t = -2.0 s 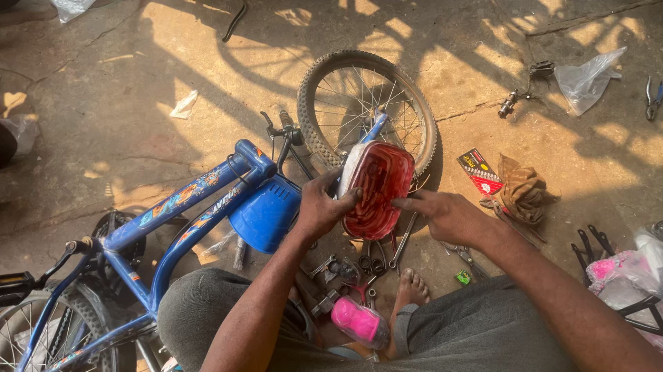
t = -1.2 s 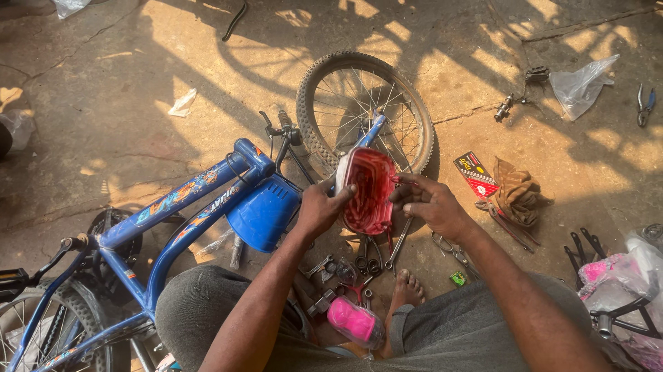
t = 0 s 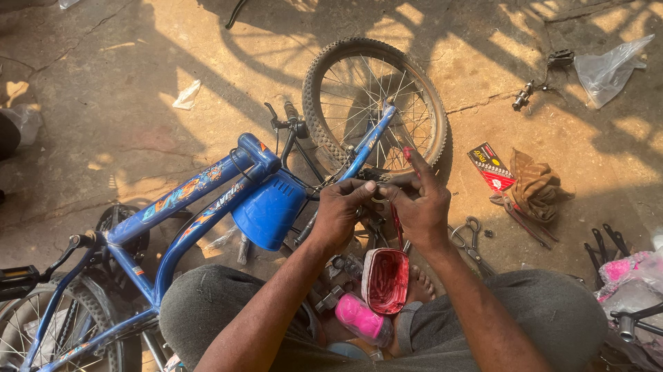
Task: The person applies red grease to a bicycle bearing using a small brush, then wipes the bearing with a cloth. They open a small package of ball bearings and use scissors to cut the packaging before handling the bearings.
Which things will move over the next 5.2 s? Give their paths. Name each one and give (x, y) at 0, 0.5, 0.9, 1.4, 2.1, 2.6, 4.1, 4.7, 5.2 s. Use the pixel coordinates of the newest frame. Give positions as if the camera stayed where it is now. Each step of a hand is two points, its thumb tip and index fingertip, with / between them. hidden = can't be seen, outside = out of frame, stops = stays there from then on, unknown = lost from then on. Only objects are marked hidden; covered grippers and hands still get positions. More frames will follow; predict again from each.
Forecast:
metal bearing ring: (378, 190) (376, 184) (376, 182) (371, 185) (378, 194) (379, 191) (386, 203) (390, 201) (398, 204)
metal bearing ring: (355, 209) (360, 211) (358, 209) (353, 208) (356, 218) (357, 216) (363, 223) (370, 222) (378, 225)
left hand: (371, 185)/(375, 191) (368, 180)/(380, 184) (361, 176)/(375, 182) (353, 174)/(369, 181) (361, 184)/(374, 196) (365, 186)/(375, 191) (373, 189)/(386, 195) (376, 187)/(385, 205) (388, 192)/(392, 207)
right hand: (385, 189)/(407, 147) (414, 212)/(389, 167) (422, 215)/(389, 173) (417, 225)/(408, 175) (438, 224)/(408, 183) (420, 241)/(424, 182) (416, 234)/(405, 166) (392, 230)/(401, 170) (477, 197)/(411, 167)

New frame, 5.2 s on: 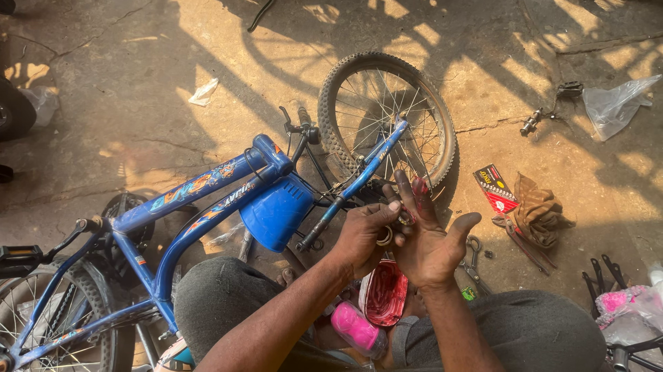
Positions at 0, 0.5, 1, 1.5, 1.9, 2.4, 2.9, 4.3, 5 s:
metal bearing ring: (404, 216) (399, 211) (392, 208) (387, 199) (387, 207) (385, 205) (383, 199) (386, 199) (383, 193)
metal bearing ring: (383, 236) (380, 229) (367, 226) (364, 223) (362, 228) (362, 224) (360, 223) stops
left hand: (395, 204)/(398, 219) (390, 198)/(398, 210) (380, 192)/(390, 209) (378, 198)/(385, 201) (374, 199)/(381, 204) (372, 189)/(383, 204) (373, 194)/(378, 200) (374, 189)/(383, 200) (371, 188)/(378, 195)
right hand: (483, 217)/(421, 182) (465, 216)/(408, 183) (447, 236)/(426, 178) (431, 258)/(442, 199) (414, 254)/(419, 197) (426, 260)/(406, 213) (441, 254)/(432, 197) (450, 224)/(400, 197) (412, 252)/(425, 205)

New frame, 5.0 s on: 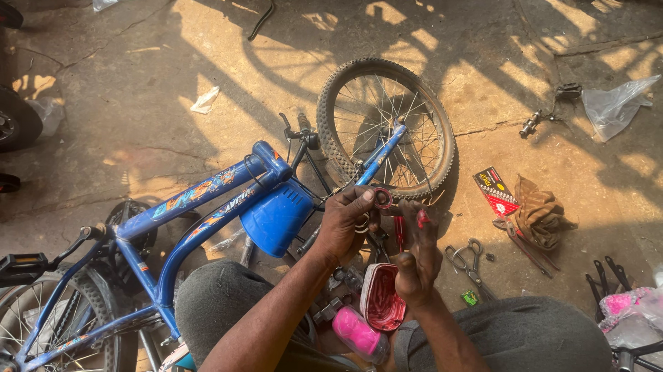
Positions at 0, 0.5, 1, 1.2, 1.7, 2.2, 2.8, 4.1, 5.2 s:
metal bearing ring: (381, 197) (395, 215) (409, 227) (415, 232) (431, 244) hidden hidden hidden hidden
metal bearing ring: hidden hidden (369, 222) (380, 224) (359, 211) (387, 218) (388, 214) (383, 209) (396, 228)
metal bearing ring: (362, 223) (365, 228) (368, 232) (374, 234) (358, 217) hidden hidden hidden hidden
left hand: (370, 193)/(377, 199) (386, 209)/(386, 216) (372, 203)/(385, 210) (378, 204)/(395, 211) (357, 183)/(373, 196) (380, 213)/(390, 214) (380, 207)/(383, 213) (374, 202)/(379, 207) (390, 219)/(394, 230)
right hand: (410, 256)/(423, 209) (385, 224)/(415, 189) (433, 198)/(471, 190) (424, 234)/(460, 226) (374, 213)/(390, 185) (390, 221)/(415, 192) (441, 226)/(408, 196) (406, 252)/(402, 212) (432, 222)/(405, 204)

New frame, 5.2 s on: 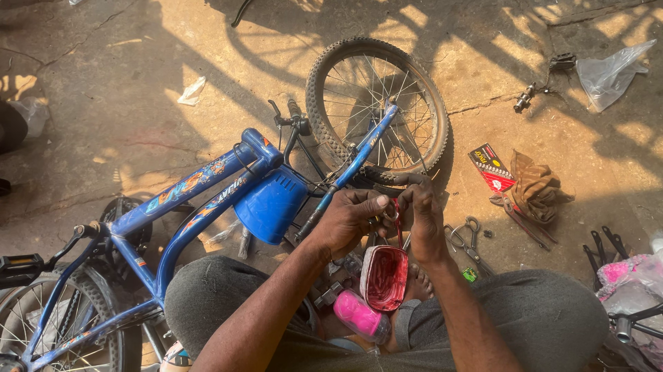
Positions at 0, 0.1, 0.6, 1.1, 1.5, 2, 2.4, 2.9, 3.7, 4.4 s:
metal bearing ring: (392, 208) (392, 209) (374, 186) (375, 190) (378, 188) (378, 179) (378, 184) (369, 174) (383, 174) (393, 190)
left hand: (384, 199)/(390, 210) (384, 200)/(393, 208) (358, 177)/(371, 187) (363, 177)/(374, 188) (367, 176)/(375, 187) (362, 172)/(376, 180) (367, 175)/(374, 187) (356, 167)/(368, 175) (369, 167)/(381, 176) (389, 183)/(397, 191)
right hand: (426, 199)/(399, 184) (421, 197)/(397, 182) (422, 221)/(412, 172) (404, 230)/(405, 179) (486, 187)/(425, 156) (474, 191)/(420, 158) (464, 192)/(410, 161) (472, 187)/(413, 160) (480, 188)/(401, 168) (472, 186)/(393, 162)

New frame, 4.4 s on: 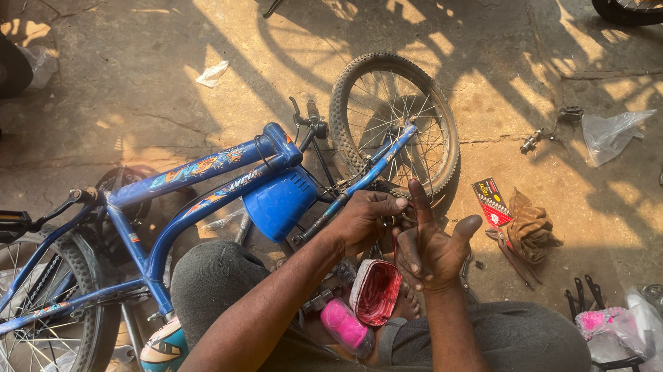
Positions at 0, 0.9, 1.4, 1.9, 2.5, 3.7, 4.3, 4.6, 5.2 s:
metal bearing ring: (404, 208) (393, 197) (395, 213) (391, 214) (389, 217) (389, 195) (390, 208) stops
left hand: (402, 201)/(407, 210) (386, 191)/(393, 194) (388, 207)/(391, 213) (387, 207)/(386, 214) (392, 214)/(389, 219) (381, 201)/(387, 197) (379, 193)/(386, 208) (381, 198)/(390, 206) (379, 197)/(385, 210)
right hand: (485, 219)/(411, 182) (481, 220)/(413, 212) (460, 218)/(394, 214) (458, 218)/(401, 225) (428, 222)/(391, 224) (421, 258)/(440, 208) (409, 250)/(428, 205) (417, 251)/(425, 204) (398, 257)/(421, 213)

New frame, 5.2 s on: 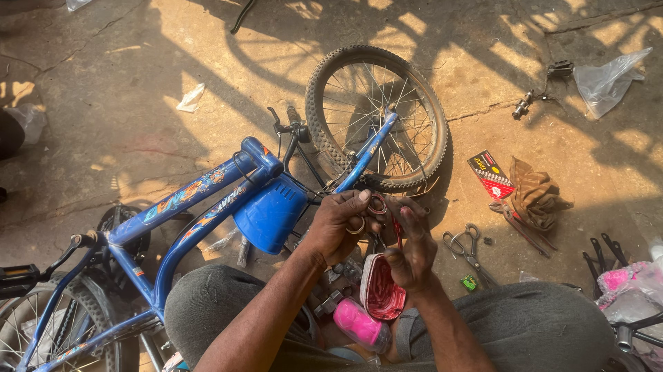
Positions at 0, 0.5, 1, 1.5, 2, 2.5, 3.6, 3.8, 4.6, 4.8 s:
white tub of red grease: (383, 287) (383, 287) (383, 287) (383, 287) (383, 285) (374, 191) (375, 191) (370, 191) (363, 196) (366, 196)
metal bearing ring: (376, 205) (373, 198) (386, 210) (412, 216) (436, 222) hidden hidden hidden hidden hidden
metal bearing ring: (355, 224) (355, 220) (361, 221) (365, 223) (370, 224) hidden hidden hidden hidden hidden
left hand: (365, 193)/(375, 205) (367, 195)/(372, 197) (380, 206)/(380, 213) (370, 234)/(376, 225) (377, 202)/(377, 204) (325, 185)/(315, 182) (350, 199)/(347, 185) (353, 197)/(340, 181) (355, 209)/(338, 191) (353, 209)/(341, 182)
right hand: (391, 251)/(406, 203) (379, 255)/(400, 214) (375, 221)/(388, 175) (425, 214)/(450, 206) (388, 269)/(381, 242) (411, 201)/(422, 171) (415, 191)/(387, 169) (419, 191)/(386, 167) (392, 239)/(386, 230) (387, 243)/(368, 230)

